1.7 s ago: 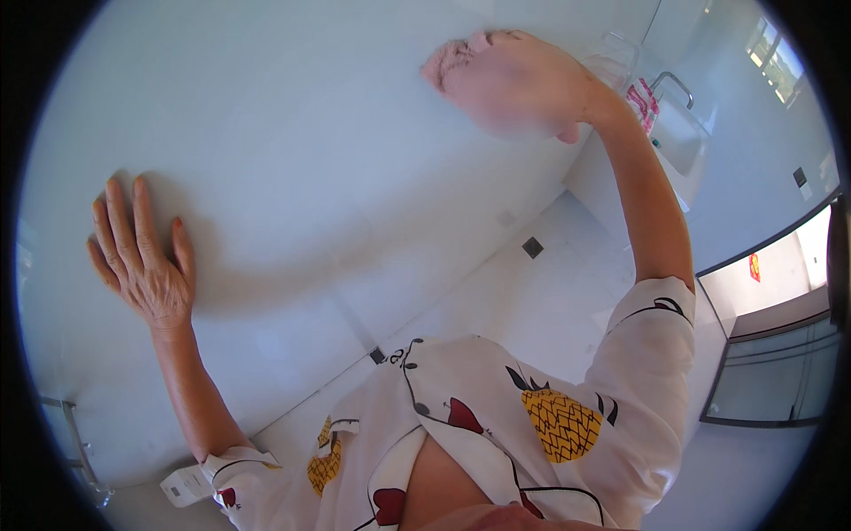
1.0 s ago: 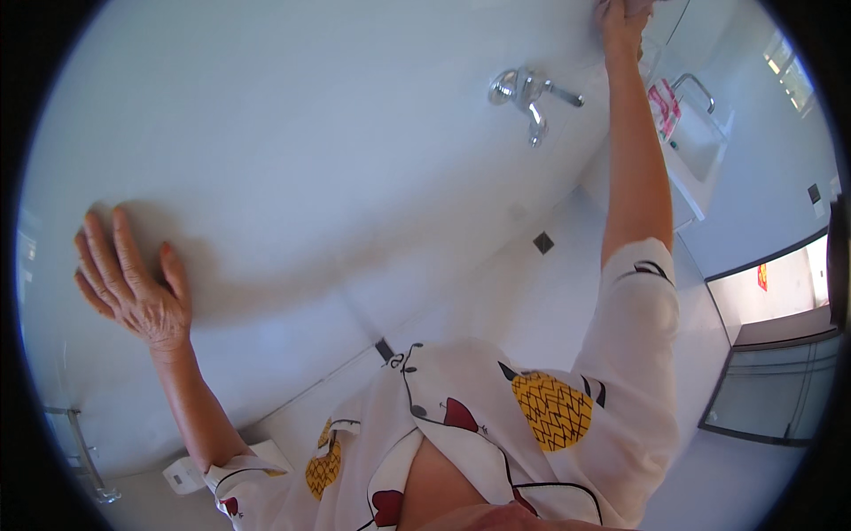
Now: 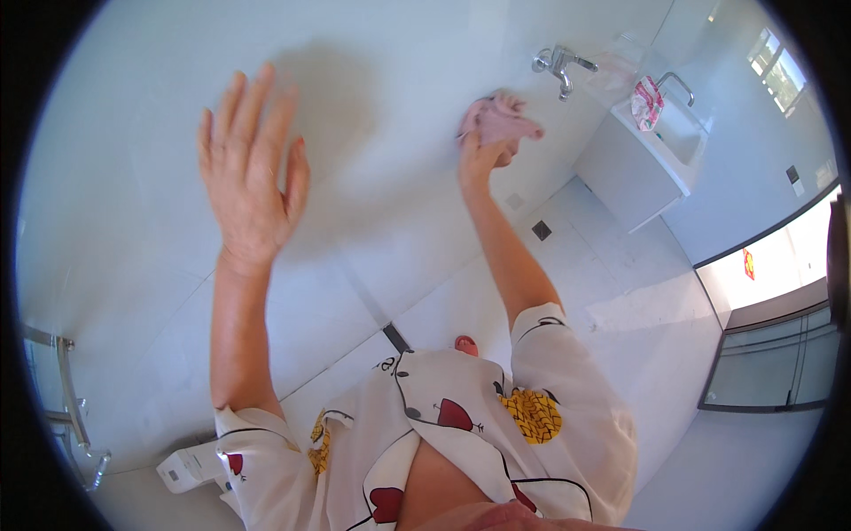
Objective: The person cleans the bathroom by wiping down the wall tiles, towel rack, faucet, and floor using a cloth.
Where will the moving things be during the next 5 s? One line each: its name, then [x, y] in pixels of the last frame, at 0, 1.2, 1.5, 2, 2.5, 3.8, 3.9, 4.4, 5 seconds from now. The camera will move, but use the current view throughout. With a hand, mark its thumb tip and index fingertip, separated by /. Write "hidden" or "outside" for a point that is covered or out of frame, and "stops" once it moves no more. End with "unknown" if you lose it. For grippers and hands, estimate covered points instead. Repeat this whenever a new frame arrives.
pink cleaning cloth: [500, 123] [418, 165] [557, 102] [543, 126] [339, 266] [543, 161] [521, 182] [330, 320] [468, 205]
left hand: [287, 137]/[292, 86] [284, 246]/[275, 213] [268, 190]/[244, 156] [280, 180]/[256, 147] [294, 174]/[299, 135] [279, 185]/[261, 143] [285, 178]/[268, 136] [298, 160]/[293, 119] [346, 340]/[343, 326]
right hand: [473, 128]/[497, 118] [395, 171]/[413, 140] [540, 99]/[557, 92] [525, 122]/[543, 115] [314, 275]/[319, 257] [542, 149]/[545, 145] [521, 166]/[524, 163] [353, 288]/[348, 287] [478, 183]/[472, 188]

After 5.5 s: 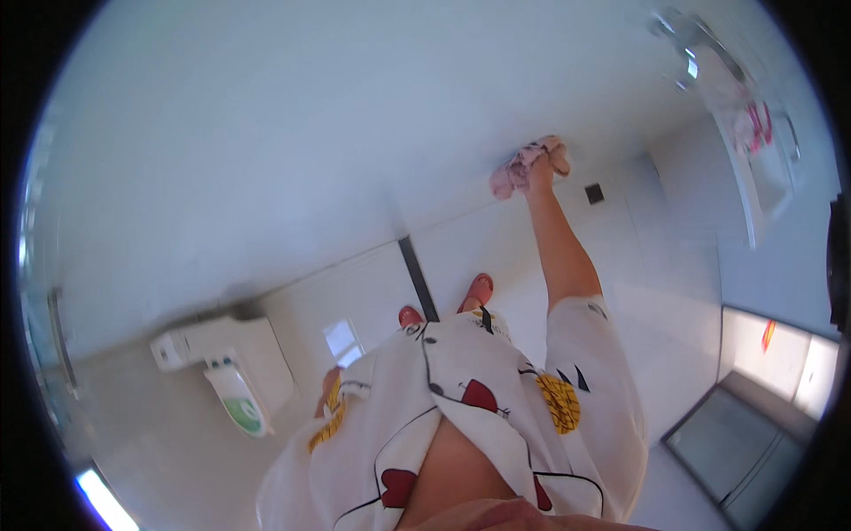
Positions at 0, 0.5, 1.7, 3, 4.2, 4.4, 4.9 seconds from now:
pink cleaning cloth: [529, 166] [338, 224] [581, 247] [602, 158] [377, 210] [496, 182] [598, 164]
left hand: [345, 351]/[341, 346] [318, 336]/[317, 327] unknown
right hand: [546, 146]/[534, 148] [356, 195]/[351, 197] [611, 224]/[596, 216] [620, 139]/[621, 138] [397, 179]/[402, 184] [499, 155]/[499, 165] [615, 146]/[609, 144]

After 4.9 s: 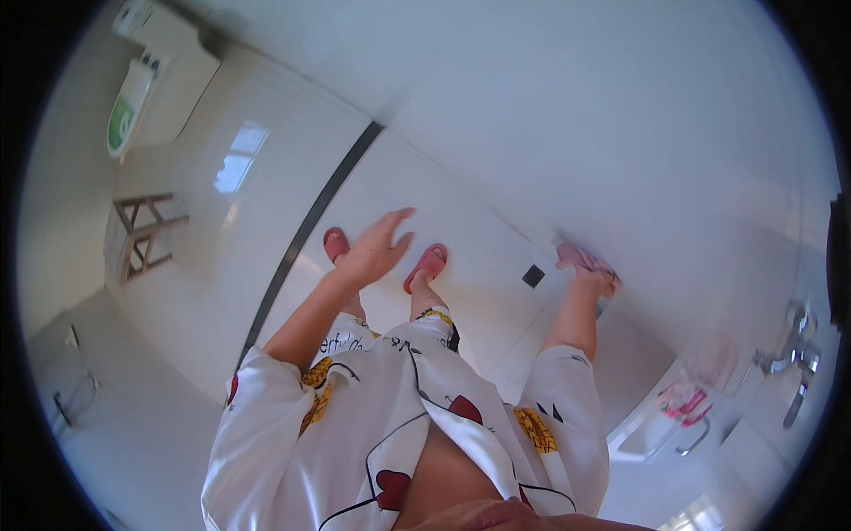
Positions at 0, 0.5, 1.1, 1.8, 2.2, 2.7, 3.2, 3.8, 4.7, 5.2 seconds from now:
pink cleaning cloth: [585, 263] [456, 147] [299, 135] [269, 292] [271, 296] [284, 299] [272, 293] [344, 337] hidden hidden
chrome faucet lever: [796, 402] [796, 402] [796, 402] [829, 207] hidden hidden hidden [815, 347] stops
left hand: [405, 235]/[403, 207] [340, 232]/[339, 212] [264, 174]/[289, 164] [256, 278]/[286, 266] [250, 291]/[273, 281] [261, 292]/[284, 282] [255, 290]/[277, 274] [352, 353]/[370, 313] unknown
right hand: [611, 270]/[610, 263] [469, 139]/[460, 137] [289, 152]/[293, 143] [830, 218]/[822, 205] unknown

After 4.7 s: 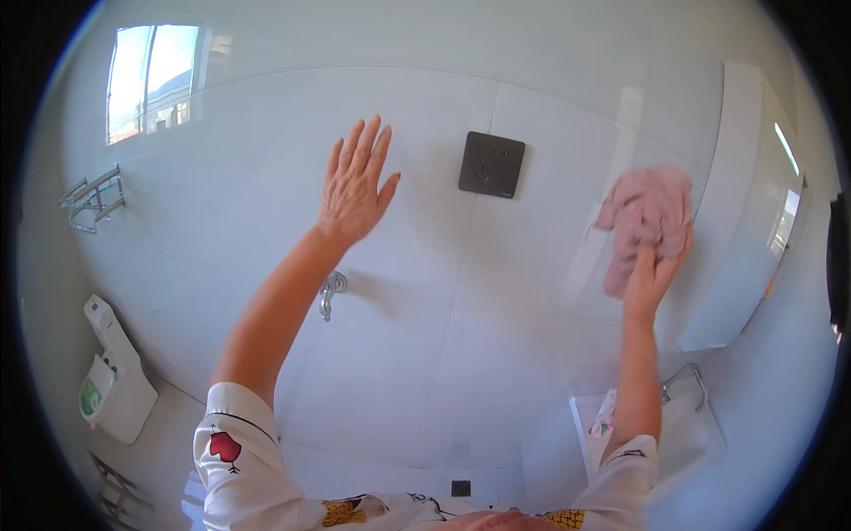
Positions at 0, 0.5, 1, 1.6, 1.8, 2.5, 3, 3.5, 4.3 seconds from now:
pink cleaning cloth: [645, 219] [646, 97] [387, 48] [466, 62] [471, 29] [469, 58] [548, 14] [221, 82] hidden
left hand: [393, 168]/[387, 122] [382, 147]/[377, 103] unknown
right hand: [653, 227]/[679, 209] [641, 101]/[661, 97] [413, 30]/[414, 8] [477, 40]/[480, 13] [493, 28]/[495, 1] [476, 48]/[477, 8] [553, 9]/[566, 5] [237, 80]/[238, 65] outside

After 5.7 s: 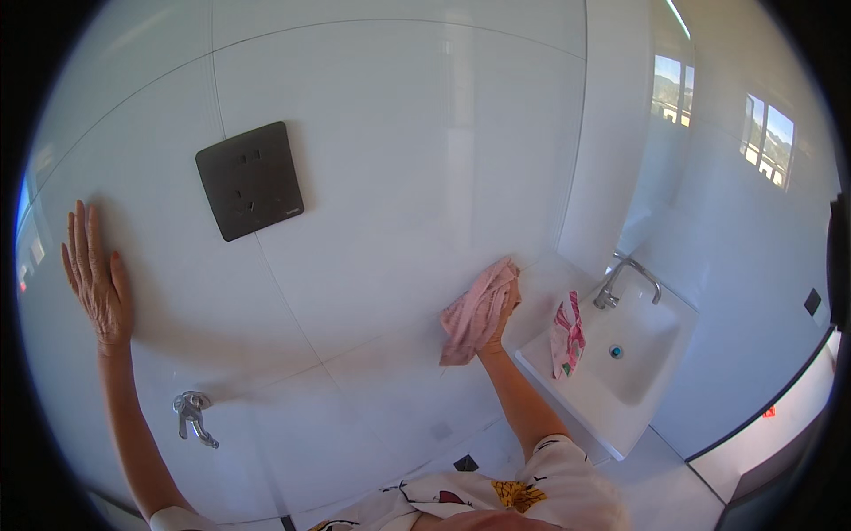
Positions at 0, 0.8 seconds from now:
pink cleaning cloth: [479, 312] outside
right hand: [475, 283]/[500, 262] outside

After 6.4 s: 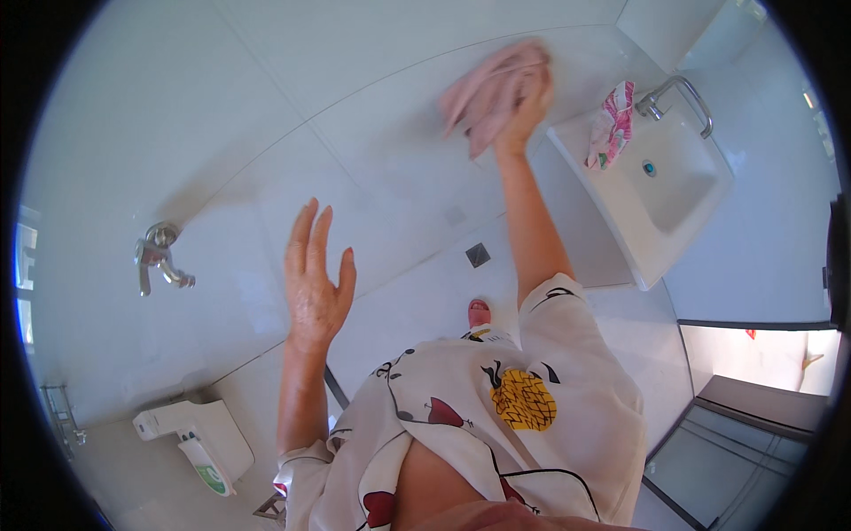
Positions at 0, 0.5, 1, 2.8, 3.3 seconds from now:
pink cleaning cloth: [495, 90] [591, 106] [526, 159] [509, 100] [347, 266]
left hand: [343, 246]/[328, 206] [323, 218]/[312, 201] [326, 215]/[317, 198] [347, 309]/[340, 294] [313, 348]/[306, 335]
right hand: [515, 71]/[529, 58] [593, 87]/[595, 80] [532, 137]/[533, 133] [493, 72]/[490, 77] [340, 242]/[336, 250]

